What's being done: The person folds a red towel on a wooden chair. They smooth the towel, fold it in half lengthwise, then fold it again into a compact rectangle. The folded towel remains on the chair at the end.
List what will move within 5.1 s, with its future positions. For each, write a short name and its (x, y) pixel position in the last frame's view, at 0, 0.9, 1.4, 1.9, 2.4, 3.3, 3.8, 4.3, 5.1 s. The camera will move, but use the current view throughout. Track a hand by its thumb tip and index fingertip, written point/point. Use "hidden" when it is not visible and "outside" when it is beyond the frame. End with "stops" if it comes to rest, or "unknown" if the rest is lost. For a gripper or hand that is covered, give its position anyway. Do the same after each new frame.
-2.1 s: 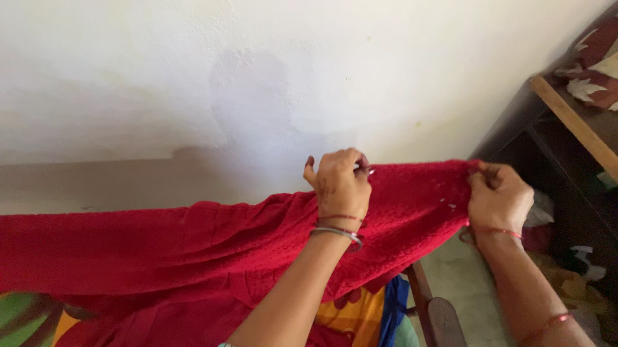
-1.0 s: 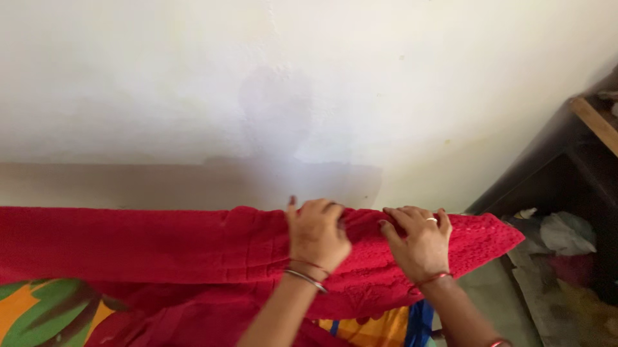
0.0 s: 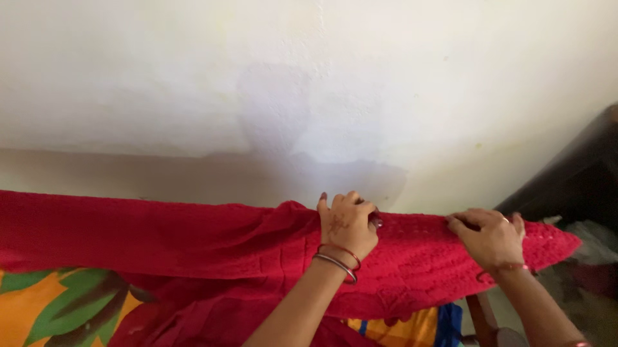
red embossed towel: (280, 253) (281, 252) (288, 251) (282, 246) (284, 239) (280, 239) (282, 237) (282, 241) (206, 235)
left hand: (370, 222)/(371, 219) (409, 230)/(412, 226) (416, 226)/(419, 216) (432, 198)/(433, 189) (440, 220)/(445, 221) (442, 209)/(442, 209) (429, 191)/(425, 185) (392, 233)/(395, 221) (268, 209)/(271, 202)
right hand: (452, 222)/(454, 220) (439, 229)/(440, 219) (448, 225)/(447, 217) (458, 202)/(460, 186) (496, 229)/(492, 211) (553, 231)/(540, 218) (463, 208)/(458, 202) (478, 226)/(476, 225) (338, 210)/(344, 206)

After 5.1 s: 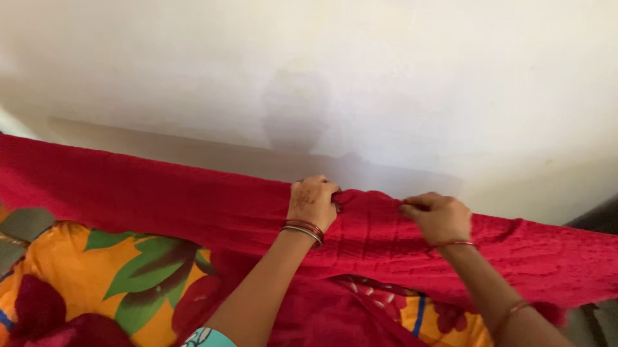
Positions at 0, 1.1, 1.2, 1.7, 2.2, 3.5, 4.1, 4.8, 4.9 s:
red embossed towel: (275, 220) (278, 221) (275, 219) (276, 220) (236, 198) (227, 217) (223, 206) (218, 203) (213, 203)
left hand: (335, 200)/(338, 194) (293, 181)/(293, 172) (279, 171)/(288, 169) (277, 166)/(282, 163) (304, 181)/(302, 161) (292, 200)/(295, 192) (284, 172)/(287, 173) (295, 173)/(282, 185) (288, 182)/(280, 188)
right hand: (403, 209)/(408, 205) (351, 182)/(353, 177) (355, 171)/(356, 168) (347, 180)/(356, 182) (321, 178)/(327, 169) (360, 201)/(364, 198) (358, 181)/(366, 179) (320, 176)/(330, 201) (318, 183)/(326, 195)

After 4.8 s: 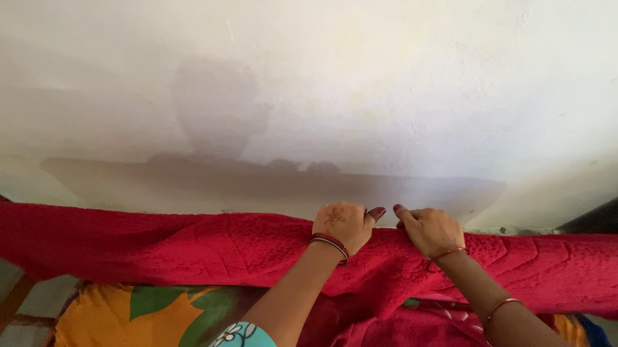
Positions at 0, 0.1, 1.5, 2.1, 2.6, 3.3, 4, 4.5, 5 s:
red embossed towel: (285, 251) (281, 251) (244, 242) (297, 255) (282, 248) (266, 242) (245, 244) (217, 257) (213, 253)
left hand: (379, 215)/(360, 227) (373, 226)/(359, 230) (284, 229)/(289, 212) (248, 223)/(246, 221) (224, 188)/(227, 194) (205, 193)/(208, 192) (131, 191)/(136, 190) (77, 216)/(88, 204) (53, 188)/(57, 179)
right hand: (397, 211)/(403, 235) (396, 220)/(399, 229) (318, 219)/(320, 208) (300, 226)/(303, 214) (273, 213)/(277, 198) (236, 197)/(250, 177) (204, 201)/(214, 196) (134, 219)/(141, 212) (126, 203)/(138, 200)

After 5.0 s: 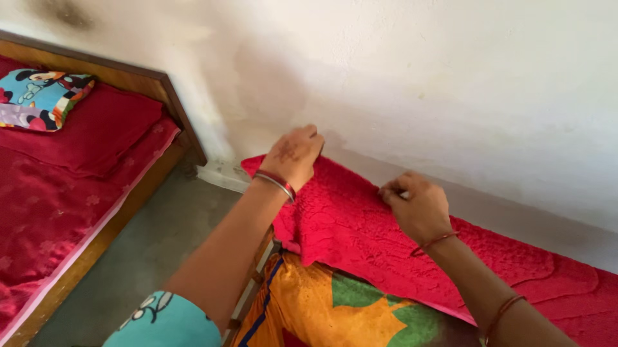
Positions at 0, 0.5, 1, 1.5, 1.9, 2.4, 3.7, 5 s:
red embossed towel: (396, 251) (391, 245) (388, 242) (408, 241) outside stops
red embossed towel: hidden hidden hidden hidden hidden outside (480, 337) outside
left hand: (308, 156)/(317, 150) (291, 170)/(299, 166) (294, 166)/(299, 159) (308, 196)/(314, 167) (332, 333)/(337, 302) outside (584, 332)/(560, 335) outside
right hand: (383, 188)/(387, 188) (367, 188)/(369, 186) (355, 180)/(360, 180) (342, 191)/(345, 168) (368, 334)/(351, 299) outside/(393, 346) outside outside

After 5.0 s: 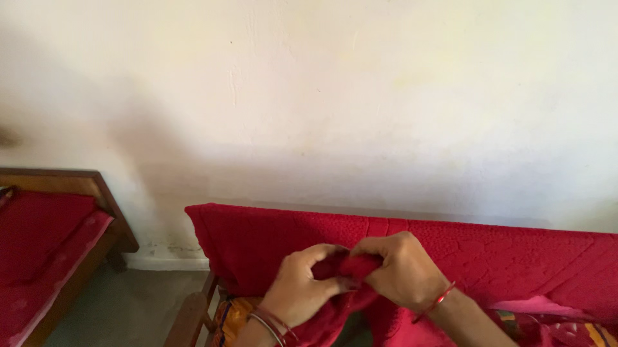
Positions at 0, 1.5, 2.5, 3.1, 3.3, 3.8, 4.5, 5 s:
red embossed towel: (357, 299) (373, 318) (355, 284) (337, 287) (354, 299) (360, 295) (343, 286) (345, 300)
left hand: (348, 283)/(344, 257) (368, 313)/(376, 275) (256, 233)/(254, 225) (293, 247)/(295, 249) (368, 266)/(360, 261) (337, 239)/(330, 251) (310, 230)/(301, 246) (352, 268)/(343, 245)
right hand: (365, 277)/(352, 259) (370, 284)/(357, 270) (473, 262)/(453, 233) (417, 276)/(390, 254) (371, 270)/(356, 260) (409, 277)/(405, 268) (406, 268)/(395, 247) (360, 281)/(355, 266)

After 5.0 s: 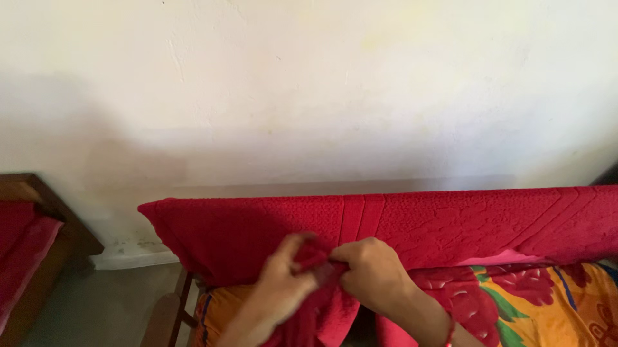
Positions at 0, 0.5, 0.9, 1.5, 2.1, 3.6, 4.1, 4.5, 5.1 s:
red embossed towel: (323, 304) (332, 312) (326, 309) (337, 306) (317, 305) (330, 301) (354, 311) (356, 294) (357, 287)
left hand: (329, 269)/(317, 241) (333, 294)/(322, 256) (316, 269)/(295, 252) (292, 282)/(285, 266) (307, 263)/(306, 265) (295, 263)/(296, 238) (343, 276)/(333, 261) (349, 237)/(337, 224) (329, 250)/(317, 217)
right hand: (338, 279)/(332, 264) (349, 297)/(351, 293) (364, 307)/(361, 291) (408, 282)/(390, 259) (350, 301)/(328, 279) (374, 271)/(356, 242) (368, 286)/(358, 264) (413, 233)/(390, 213) (427, 244)/(404, 216)

